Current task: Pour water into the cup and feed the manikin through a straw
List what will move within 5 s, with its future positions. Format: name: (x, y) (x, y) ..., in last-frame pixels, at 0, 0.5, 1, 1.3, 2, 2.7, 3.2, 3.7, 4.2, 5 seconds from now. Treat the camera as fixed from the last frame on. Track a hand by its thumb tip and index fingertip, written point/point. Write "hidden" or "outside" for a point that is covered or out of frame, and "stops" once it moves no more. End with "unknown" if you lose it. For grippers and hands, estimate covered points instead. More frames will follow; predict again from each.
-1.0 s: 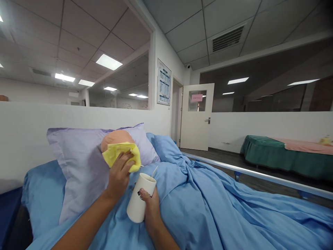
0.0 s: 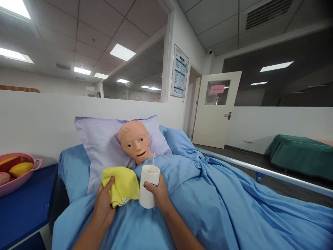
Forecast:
yellow cloth: (121, 185) (123, 188) (124, 189) (124, 189) (123, 189) (123, 190) (124, 190) (123, 190) (124, 188) (144, 153)
white cup with straw: (149, 186) (148, 187) (148, 185) (147, 185) (146, 186) (146, 186) (146, 186) (146, 186) (145, 186) (156, 182)
left hand: (116, 178)/(115, 172) (119, 183)/(119, 177) (119, 184)/(119, 179) (118, 184)/(119, 179) (118, 184)/(119, 180) (118, 184)/(120, 180) (118, 185)/(119, 179) (118, 185)/(119, 180) (122, 183)/(121, 179) (147, 162)/(153, 158)
right hand: (145, 181)/(148, 171) (143, 181)/(146, 173) (144, 179)/(145, 173) (143, 179)/(145, 172) (141, 180)/(144, 172) (140, 180)/(143, 173) (140, 180)/(143, 173) (140, 180)/(143, 173) (142, 180)/(144, 173) (155, 174)/(159, 167)

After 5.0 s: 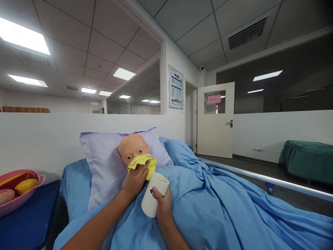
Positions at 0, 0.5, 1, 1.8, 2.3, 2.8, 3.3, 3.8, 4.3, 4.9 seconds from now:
yellow cloth: (143, 164) (139, 170) (139, 167) (145, 165) (145, 165) (140, 171) (142, 163) stops
left hand: (146, 174)/(152, 169) (138, 177)/(139, 172) (146, 181)/(150, 175) (146, 175)/(151, 172) (139, 165)/(145, 157) (144, 182)/(148, 177) (145, 169)/(149, 165) (144, 174)/(149, 172) (146, 176)/(149, 171) (145, 173)/(149, 168)

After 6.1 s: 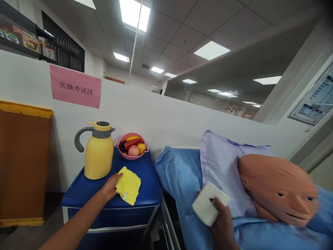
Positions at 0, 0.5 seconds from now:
yellow cloth: (128, 185) (125, 175)
white cup with straw: (210, 203) (150, 169)
left hand: (127, 174)/(127, 174) (119, 167)/(122, 166)
right hand: (214, 196)/(208, 188) (146, 166)/(155, 162)

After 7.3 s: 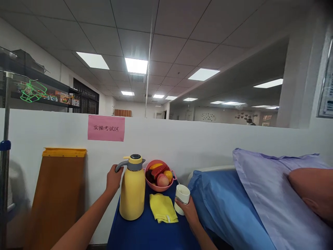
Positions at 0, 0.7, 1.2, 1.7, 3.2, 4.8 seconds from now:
white cup with straw: (182, 199) (182, 225) outside outside outside outside
yellow thermos jug: (133, 189) (126, 193) (135, 227) (125, 245) (115, 246) hidden
left hand: (121, 167)/(121, 169) (135, 153)/(132, 151) (190, 146)/(165, 144) (223, 183)/(187, 166) (220, 180)/(203, 174) unknown
right hand: (176, 198)/(181, 193) (176, 227)/(183, 211) outside outside outside outside

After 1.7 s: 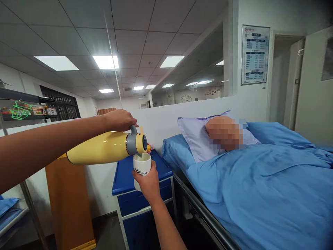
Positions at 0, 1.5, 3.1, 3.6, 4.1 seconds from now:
white cup with straw: (142, 171) (140, 176) (157, 178) (156, 184) (157, 183)
yellow thermos jug: (106, 147) (102, 146) hidden (125, 155) hidden
right hand: (134, 171)/(143, 162) (133, 176)/(142, 165) (151, 176)/(158, 169) (151, 180)/(157, 176) (152, 179)/(157, 176)

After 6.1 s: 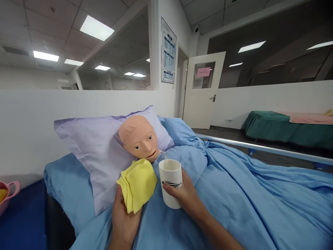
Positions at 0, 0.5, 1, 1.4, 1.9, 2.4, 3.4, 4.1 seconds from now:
yellow cloth: (138, 184) (139, 188) (141, 190) (140, 192) (140, 192) stops
left hand: (118, 186)/(128, 173) (122, 190)/(131, 179) (129, 193)/(132, 180) (130, 193)/(133, 180) (131, 193)/(133, 181) (135, 195)/(135, 184) stops
right hand: (164, 182)/(167, 168) (161, 185)/(163, 169) (163, 186)/(163, 171) (163, 186)/(163, 172) (163, 186)/(162, 172) (163, 186)/(162, 172) (164, 185)/(162, 171) (165, 182)/(163, 169)

